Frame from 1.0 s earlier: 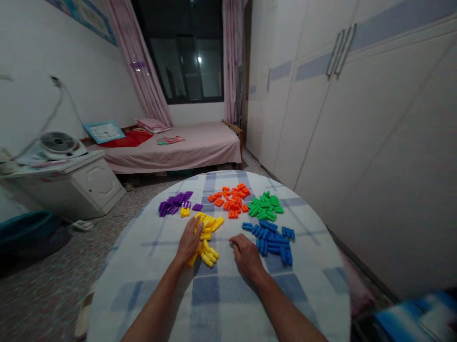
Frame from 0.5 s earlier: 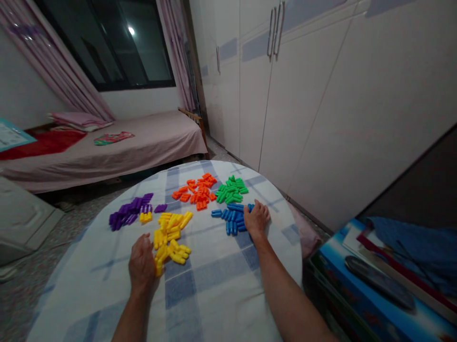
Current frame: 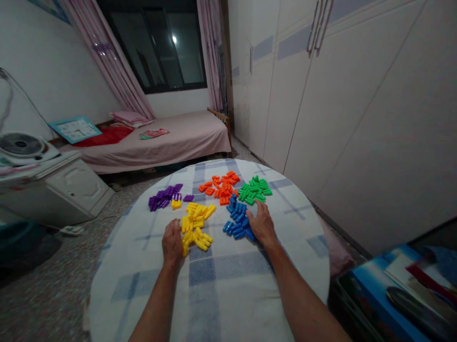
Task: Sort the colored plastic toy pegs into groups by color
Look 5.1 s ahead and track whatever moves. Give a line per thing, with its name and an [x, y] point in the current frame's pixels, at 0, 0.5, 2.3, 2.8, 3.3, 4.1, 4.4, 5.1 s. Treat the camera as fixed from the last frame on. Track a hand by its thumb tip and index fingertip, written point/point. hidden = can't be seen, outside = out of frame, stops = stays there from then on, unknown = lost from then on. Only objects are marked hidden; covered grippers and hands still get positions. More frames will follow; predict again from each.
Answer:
pile of yellow pegs: [196, 227] [197, 227] hidden hidden [195, 213] [188, 225] [188, 225] [194, 228]
pile of blue pegs: [239, 219] [233, 215] [217, 222] [214, 218] [216, 216] [209, 220] stops
pile of green pegs: [254, 190] [254, 190] [235, 199] [232, 201] [231, 207] [229, 201] [228, 203] [225, 209]
pile of purple pegs: [166, 197] [166, 197] [166, 197] [166, 197] [166, 197] [166, 197] [166, 197] [185, 195]
right hand: [249, 210]/[255, 201] [233, 227]/[240, 210] [228, 216]/[233, 205] [223, 220]/[226, 210] [234, 209]/[234, 203] [244, 200]/[244, 196] unknown

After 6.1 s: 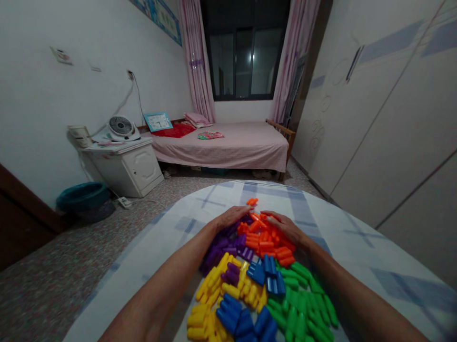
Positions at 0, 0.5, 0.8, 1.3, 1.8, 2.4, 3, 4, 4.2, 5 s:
pile of yellow pegs: [221, 296] [221, 296] [221, 296] [221, 296] [211, 301] hidden hidden hidden hidden hidden
pile of purple pegs: [228, 245] [216, 250] [221, 247] [208, 254] [221, 258] hidden hidden hidden hidden hidden
pile of orange pegs: [266, 239] [271, 262] [274, 262] [273, 263] [293, 296] hidden hidden hidden hidden hidden
heap of mixed-color pegs: hidden hidden hidden hidden hidden [270, 341] outside [257, 304] [258, 312] [259, 337]
left hand: [252, 209]/[257, 213] [232, 206]/[236, 208] [234, 216]/[240, 214] [264, 254]/[254, 248] [197, 283]/[196, 261] [249, 295]/[246, 267] outside [220, 294]/[210, 258] [232, 339]/[217, 275] outside/[230, 330]
right hand: [267, 217]/[261, 213] [261, 207]/[256, 203] [245, 209]/[244, 206] [258, 248]/[255, 241] [330, 293]/[321, 269] [289, 281]/[284, 263] outside [311, 301]/[309, 269] [314, 315]/[306, 288] outside

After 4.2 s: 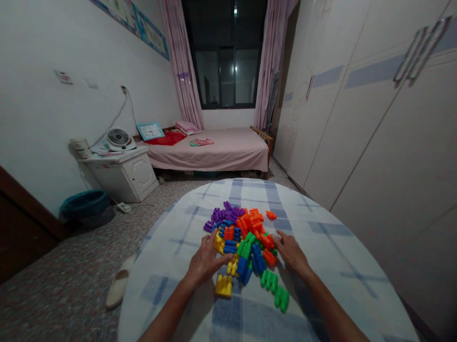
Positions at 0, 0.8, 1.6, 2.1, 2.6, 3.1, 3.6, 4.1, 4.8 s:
heap of mixed-color pegs: [243, 245] [242, 249] [241, 228] [244, 231] [241, 222] [240, 231] [243, 238] [245, 255] [247, 258]
left hand: [229, 254]/[218, 231] [229, 296]/[228, 250] [239, 230]/[232, 214] [216, 217]/[219, 211] [231, 214]/[238, 215] [233, 203]/[235, 201] [244, 207]/[245, 207] [243, 237]/[247, 229] [228, 245]/[218, 233]
right hand: [271, 242]/[269, 233] [268, 286]/[263, 247] [251, 226]/[247, 218] [267, 219]/[265, 215] [257, 218]/[249, 219] [251, 207]/[246, 203] [245, 201]/[241, 202] [249, 234]/[244, 224] [271, 242]/[269, 234]

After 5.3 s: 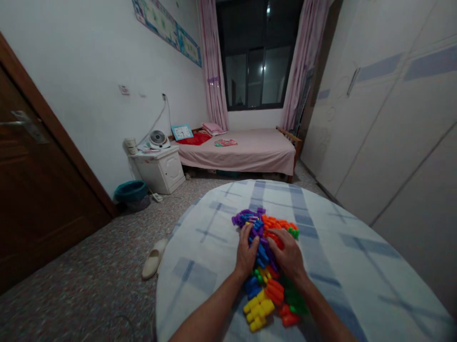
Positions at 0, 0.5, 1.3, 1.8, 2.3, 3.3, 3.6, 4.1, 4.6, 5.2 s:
heap of mixed-color pegs: [266, 262] [266, 266] [264, 246] [261, 248] [267, 249] [269, 247] [274, 236] [269, 237] [272, 243] [270, 268]
left hand: [257, 238]/[253, 226] [253, 321]/[251, 262] [264, 232]/[257, 217] [237, 224]/[237, 220] [272, 225]/[273, 218] [261, 205]/[264, 206] [282, 223]/[287, 218] [266, 210]/[269, 210] [278, 231]/[276, 236] [247, 292]/[238, 247]
right hand: [268, 239]/[266, 232] [293, 321]/[293, 265] [268, 227]/[276, 212] [290, 225]/[286, 223] [284, 223]/[275, 219] [281, 209]/[277, 207] [286, 211]/[275, 212] [277, 209]/[272, 208] [273, 217]/[267, 216] [301, 307]/[302, 260]

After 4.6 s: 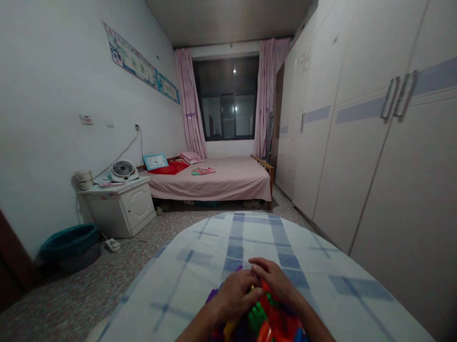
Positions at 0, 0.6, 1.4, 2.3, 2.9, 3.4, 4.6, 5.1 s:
heap of mixed-color pegs: [256, 312] outside [251, 338] [256, 341] outside stops
left hand: [260, 290]/[260, 297] outside/[210, 328] outside outside outside outside outside outside
right hand: [253, 267]/[247, 264] outside/[296, 335] outside/[284, 322] outside outside/[301, 339] outside outside outside

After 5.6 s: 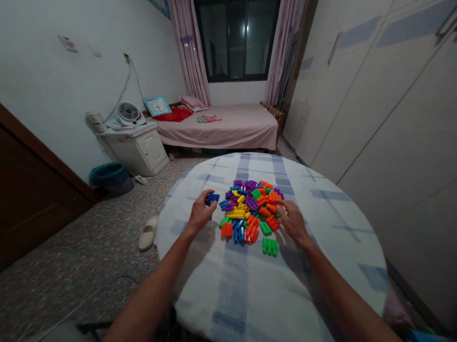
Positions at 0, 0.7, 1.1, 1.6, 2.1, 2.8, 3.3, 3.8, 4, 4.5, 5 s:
blue peg block: [212, 199] [197, 202] stops
blue peg block: [214, 197] [200, 195] stops
blue peg block: [224, 204] [224, 204] [224, 206] hidden hidden [196, 201] [192, 210] stops
blue peg block: [239, 234] [239, 234] [239, 234] [239, 234] [239, 234] [239, 234] [239, 234] [243, 237] [243, 236] [237, 189] hidden
left hand: [216, 203]/[216, 193] [216, 201]/[220, 192] [226, 211]/[229, 203] [237, 219]/[234, 217] [239, 226]/[238, 218] [194, 205]/[194, 199] [186, 202]/[180, 198] [245, 244]/[251, 228] [243, 240]/[250, 230] [241, 190]/[238, 187] [246, 191]/[245, 186]
right hand: [277, 207]/[272, 204] [287, 213]/[284, 211] stops

